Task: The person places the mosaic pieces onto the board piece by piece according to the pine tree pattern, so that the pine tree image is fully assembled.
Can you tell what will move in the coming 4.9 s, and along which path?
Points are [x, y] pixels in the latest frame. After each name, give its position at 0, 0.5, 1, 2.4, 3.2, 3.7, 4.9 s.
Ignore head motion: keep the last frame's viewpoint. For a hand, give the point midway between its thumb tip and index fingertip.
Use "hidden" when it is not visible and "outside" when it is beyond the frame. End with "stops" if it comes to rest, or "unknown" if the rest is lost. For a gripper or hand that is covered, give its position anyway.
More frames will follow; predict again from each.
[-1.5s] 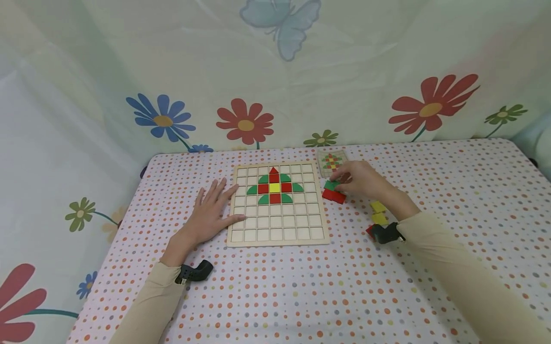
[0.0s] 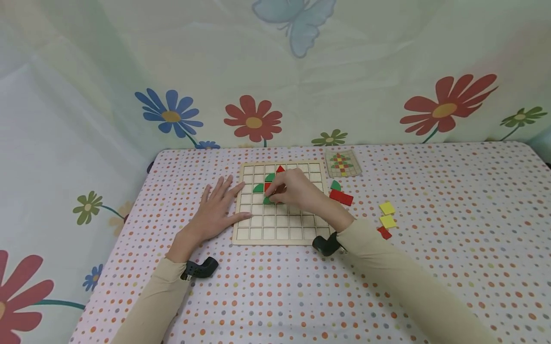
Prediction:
green quarter-circle tile: [268, 200] [257, 209] stops
red square tile: [384, 232] [384, 232] [384, 232] [384, 232] [382, 234] [385, 235] [290, 210]
right hand: [280, 200] [267, 206] [267, 208] [379, 250] [389, 241] [391, 241] [299, 209]

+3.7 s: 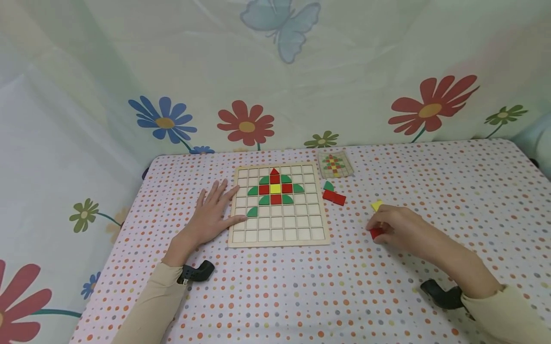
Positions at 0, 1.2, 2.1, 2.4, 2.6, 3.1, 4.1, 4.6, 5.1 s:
red square tile: [376, 232] [284, 211] [264, 207] stops
right hand: [384, 239] [293, 210] [274, 206] [272, 207] [272, 208] [272, 210] [307, 216] [381, 213] [386, 209]

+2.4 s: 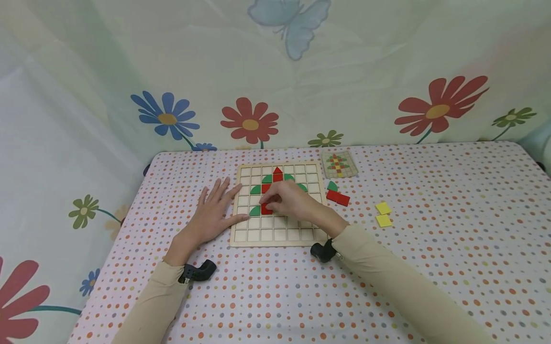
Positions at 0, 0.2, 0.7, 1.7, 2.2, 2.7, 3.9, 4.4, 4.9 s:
yellow square tile: [383, 207] [383, 207] [383, 207] [383, 207] [383, 207] [382, 207] [384, 205] [329, 198] [279, 208]
right hand: [275, 207] [275, 208] [275, 209] [310, 216] [385, 214] [390, 210] [394, 208] [340, 199] [290, 206]

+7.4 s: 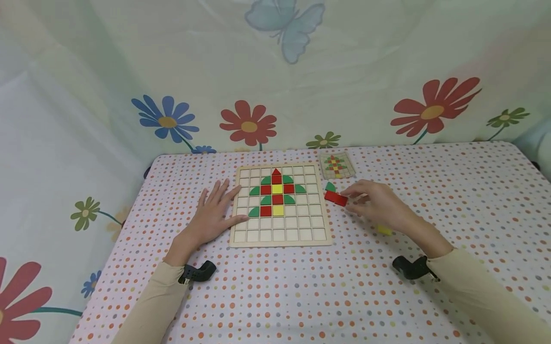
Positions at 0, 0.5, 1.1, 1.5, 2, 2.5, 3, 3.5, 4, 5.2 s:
red square tile: [342, 201] [339, 198] [341, 197] [340, 198] [309, 202] [289, 207] stops
right hand: [355, 204] [350, 200] [351, 200] [350, 202] [320, 206] [299, 205] [299, 208] [299, 209] [301, 210] [335, 185]

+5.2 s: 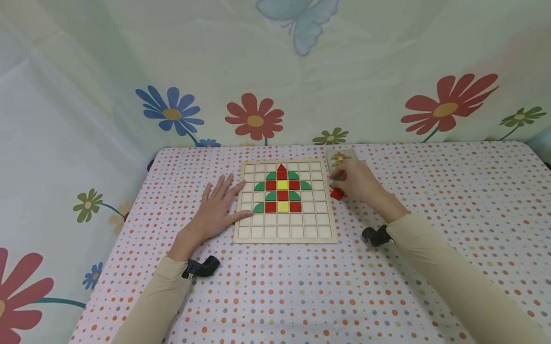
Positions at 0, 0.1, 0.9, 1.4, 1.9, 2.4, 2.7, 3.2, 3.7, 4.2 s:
green quarter-circle tile: [334, 182] [334, 182] [337, 180] [315, 191] [307, 203] [307, 207] stops
right hand: [342, 182] [342, 182] [348, 183] [327, 194] [317, 205] [317, 206] [316, 205] [318, 205] [351, 194] [346, 197]

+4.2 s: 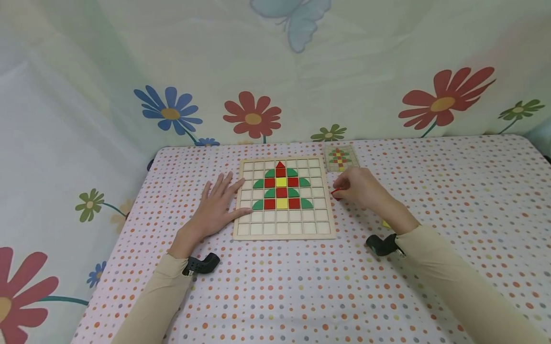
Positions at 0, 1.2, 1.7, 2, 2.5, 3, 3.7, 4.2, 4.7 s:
red square tile: [336, 191] [333, 191] [283, 210] [279, 214] stops
right hand: [344, 193] [344, 194] [294, 213] [289, 216] [290, 214] [289, 214] [292, 217] [366, 219] [399, 219]

